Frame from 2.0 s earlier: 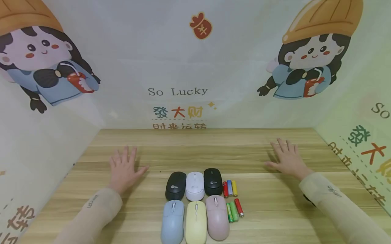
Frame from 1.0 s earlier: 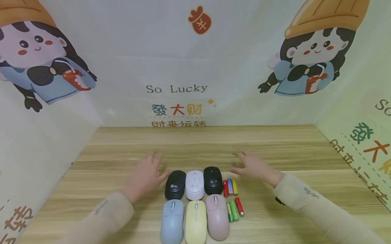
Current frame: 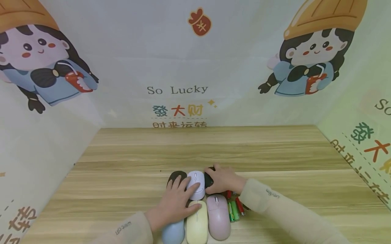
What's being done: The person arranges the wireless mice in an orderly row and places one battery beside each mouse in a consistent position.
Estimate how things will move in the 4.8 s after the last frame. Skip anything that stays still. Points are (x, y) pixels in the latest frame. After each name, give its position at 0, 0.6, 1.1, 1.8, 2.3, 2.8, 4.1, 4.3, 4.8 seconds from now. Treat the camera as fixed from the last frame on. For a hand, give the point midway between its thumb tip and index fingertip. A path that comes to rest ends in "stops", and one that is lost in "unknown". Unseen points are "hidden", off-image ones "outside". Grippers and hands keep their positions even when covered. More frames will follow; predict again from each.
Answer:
glossy black mouse: (213, 180) (212, 180) (220, 165) (243, 150) stops
left hand: (196, 188) (196, 188) (196, 188) (195, 188) (195, 188) (195, 188) (186, 182) (183, 183) (181, 184)
right hand: (200, 176) (200, 177) (207, 161) (229, 148) (231, 147) (231, 148) (192, 171) (185, 178) (182, 180)

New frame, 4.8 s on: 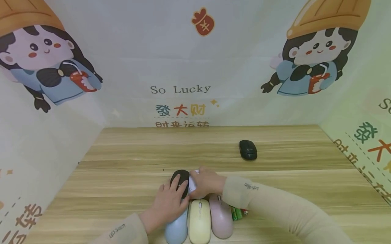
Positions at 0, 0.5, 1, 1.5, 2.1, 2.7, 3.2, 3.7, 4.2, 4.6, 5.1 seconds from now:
white mouse: (196, 183) (196, 183) (206, 163) (211, 151) stops
right hand: (185, 179) (185, 179) (196, 159) (201, 147) (200, 147) (199, 147) (200, 145) (205, 172) (205, 214) stops

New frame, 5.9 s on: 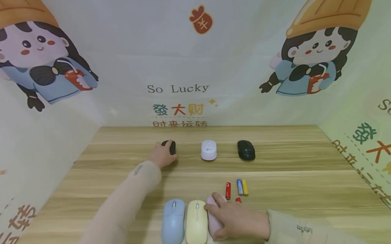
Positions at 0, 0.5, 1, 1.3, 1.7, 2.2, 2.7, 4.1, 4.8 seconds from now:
pink mouse: (217, 216) (217, 216) (217, 216) (217, 216) (217, 216) (217, 217) (217, 217) (257, 174) (257, 179)
left hand: (172, 145) (173, 146) (174, 145) (176, 148) (180, 187) (182, 202) stops
right hand: (202, 215) (202, 215) (202, 215) (202, 215) (200, 212) (200, 206) (200, 210) (239, 167) (240, 172)

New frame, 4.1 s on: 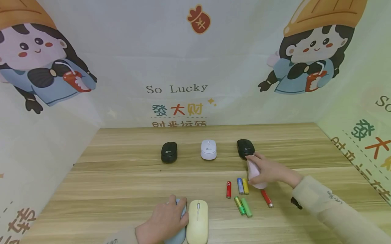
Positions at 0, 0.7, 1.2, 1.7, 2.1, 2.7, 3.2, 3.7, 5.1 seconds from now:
pink mouse: (257, 172) (257, 178) (256, 181) stops
light blue mouse: (175, 220) (176, 220) (175, 220) (175, 220) (176, 221) (176, 221) (176, 222) (172, 212) (211, 182)
red battery: (267, 198) (267, 198) (267, 198) (267, 198) (290, 188) (286, 190) (282, 193) (275, 198) (275, 198)
left hand: (182, 200) (183, 200) (183, 199) (183, 199) (183, 200) (183, 200) (183, 200) (179, 190) (212, 168)
right hand: (239, 166) (240, 171) (239, 176) (245, 168) (276, 185) (273, 187) (266, 183) (257, 173) (243, 176)

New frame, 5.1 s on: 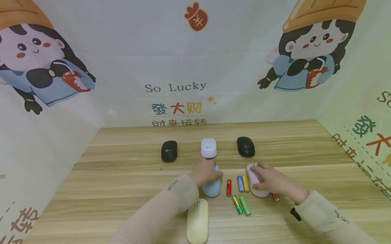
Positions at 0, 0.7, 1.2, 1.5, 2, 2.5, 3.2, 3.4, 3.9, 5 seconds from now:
pale yellow mouse: (197, 221) (197, 221) (197, 221) (199, 221) (199, 221) (198, 220) (169, 184) (167, 181) stops
left hand: (212, 167) (211, 161) (201, 200) (199, 207) (200, 206) (199, 207) (171, 171) (168, 168) (169, 170) (166, 176)
right hand: (243, 174) (243, 174) (242, 174) (242, 174) (243, 174) (242, 175) (243, 175) (243, 174) (243, 175) (261, 188)

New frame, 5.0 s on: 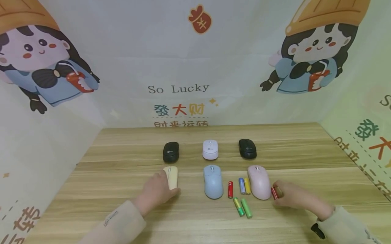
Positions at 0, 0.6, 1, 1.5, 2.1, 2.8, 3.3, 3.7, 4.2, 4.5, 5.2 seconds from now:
red battery: (275, 193) (275, 194) (277, 190) (267, 149) (261, 149) stops
light green battery: (246, 208) (246, 208) (246, 208) (246, 208) (246, 208) (246, 208) (246, 208) (246, 208) (245, 205) (245, 206) (276, 175)
left hand: (168, 177) (169, 182) stops
right hand: (263, 191) (261, 194) (264, 188) (257, 150) (250, 149) (247, 150) (250, 148) (241, 165) (234, 200) (235, 203) (262, 174)

